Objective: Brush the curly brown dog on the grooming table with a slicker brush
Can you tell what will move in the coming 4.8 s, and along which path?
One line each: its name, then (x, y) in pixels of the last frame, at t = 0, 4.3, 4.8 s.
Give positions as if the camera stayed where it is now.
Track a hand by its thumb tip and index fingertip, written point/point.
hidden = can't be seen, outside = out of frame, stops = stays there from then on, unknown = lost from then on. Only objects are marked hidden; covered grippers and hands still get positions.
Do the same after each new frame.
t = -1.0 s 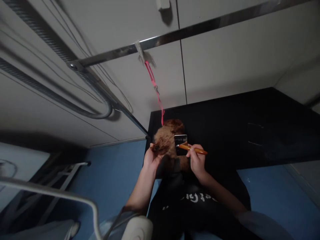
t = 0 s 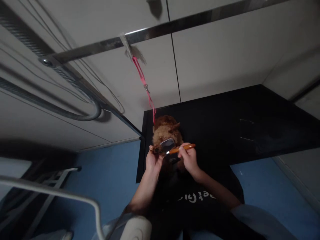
slicker brush with orange handle: (174, 150) hidden (213, 142)

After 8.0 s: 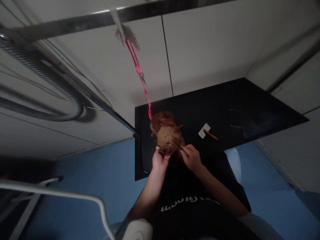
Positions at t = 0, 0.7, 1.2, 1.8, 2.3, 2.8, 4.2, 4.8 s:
slicker brush with orange handle: (207, 133) (207, 133) (207, 133) (207, 133) (207, 133) (207, 133) (206, 132) (174, 142)
dark metal grooming comb: (179, 146) (176, 140) (173, 143) (177, 149) (176, 148) (178, 149) (195, 139) (195, 139)
right hand: (181, 150)/(178, 147) (183, 146)/(179, 142) (182, 146)/(178, 142) (186, 152)/(183, 151) (189, 155)/(187, 157) (185, 155)/(183, 153) (206, 136)/(206, 133) (177, 152)/(175, 147)

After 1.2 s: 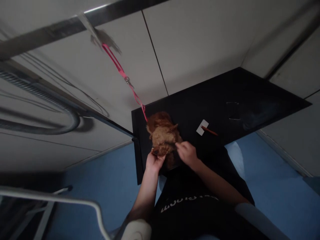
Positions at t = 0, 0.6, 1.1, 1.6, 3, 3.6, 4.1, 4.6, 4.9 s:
slicker brush with orange handle: (205, 129) (205, 129) (205, 129) (205, 129) (204, 128) (173, 142) (169, 149) (162, 156) (164, 141)
dark metal grooming comb: (171, 144) (176, 150) (175, 149) (177, 149) (193, 137) stops
curly brown dog: (163, 134) (166, 136) (167, 135) hidden (166, 131) (163, 129) (165, 130) (165, 131) (163, 126)
left hand: (156, 148)/(160, 141) (157, 150)/(161, 143) (161, 150)/(164, 146) unknown
right hand: (181, 146)/(177, 142) (185, 152)/(182, 151) (188, 155)/(187, 157) (184, 155)/(182, 153) (206, 133)/(205, 129) (176, 152)/(174, 148) (167, 159)/(168, 159) (164, 162)/(165, 164) (163, 158)/(165, 159)

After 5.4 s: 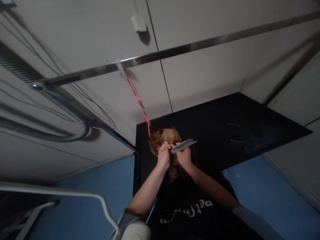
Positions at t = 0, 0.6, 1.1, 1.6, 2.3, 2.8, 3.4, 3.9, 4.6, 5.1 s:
slicker brush with orange handle: (182, 146) (191, 135) (181, 143) (177, 134) (205, 134) stops
dark metal grooming comb: (195, 156) (195, 156) (195, 156) (195, 156) (196, 150) (181, 126) (181, 126) (178, 127) (182, 127) (181, 139)
curly brown dog: (166, 141) (173, 140) (173, 132) (167, 134) (171, 136) (169, 137) (170, 136) (171, 136) (171, 144) (172, 137)
left hand: (167, 141)/(169, 146) (182, 126)/(183, 129) (183, 123)/(178, 125) (177, 124)/(174, 128) (175, 123)/(175, 126) (177, 122)/(175, 123) (178, 123)/(177, 123) (179, 122)/(178, 123) (181, 134)/(177, 136) (180, 128)/(175, 132)
right hand: (174, 146)/(175, 144) (182, 136)/(184, 137) (175, 148)/(175, 153) (173, 150)/(171, 152) (193, 161)/(194, 157) (185, 132)/(182, 129) (189, 131)/(185, 130) (189, 133)/(188, 134) (191, 134)/(189, 135) (186, 144)/(184, 144)

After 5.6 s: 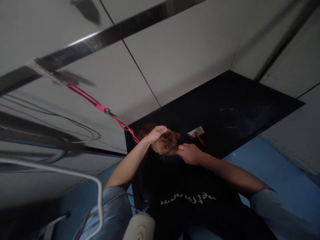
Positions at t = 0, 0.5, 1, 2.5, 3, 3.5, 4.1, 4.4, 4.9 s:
slicker brush with orange handle: (198, 135) (198, 135) (198, 135) (198, 135) (198, 135) (198, 135) (173, 132) (159, 150) (162, 143)
dark metal grooming comb: (173, 149) (168, 141) (170, 137) (164, 135) (163, 137) (172, 137) (195, 148) stops
curly brown dog: (163, 143) (162, 143) (161, 142) hidden (160, 142) (159, 143) (159, 145) (156, 140) (155, 136)
right hand: (179, 152)/(179, 153) (180, 147)/(178, 147) (177, 143)/(174, 143) (175, 136)/(175, 136) (174, 137)/(171, 135) (178, 143)/(176, 138) (180, 139)/(178, 134) (167, 153)/(165, 150) (169, 151)/(171, 154)

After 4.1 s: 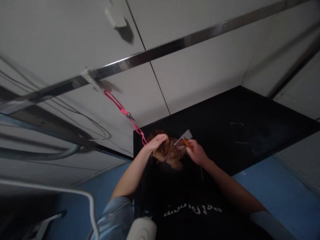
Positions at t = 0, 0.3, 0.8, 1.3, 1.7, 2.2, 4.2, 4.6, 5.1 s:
slicker brush with orange handle: (185, 141) (171, 157) (174, 151) (179, 168) (184, 164) (193, 184) hidden outside (184, 237)
curly brown dog: (168, 152) (166, 147) (165, 143) (169, 143) (169, 144) (174, 148) (175, 181) (176, 188) (177, 186)
left hand: (167, 136)/(167, 142) (166, 131)/(166, 137) (163, 126)/(164, 132) (167, 123)/(165, 130) (161, 148)/(162, 149) (179, 160)/(180, 161) (194, 239)/(188, 218) outside/(179, 219) outside/(176, 229)
right hand: (189, 149)/(187, 143) (174, 162)/(173, 159) (176, 160)/(178, 163) (181, 169)/(182, 172) (183, 168)/(186, 172) (198, 187)/(199, 188) unknown

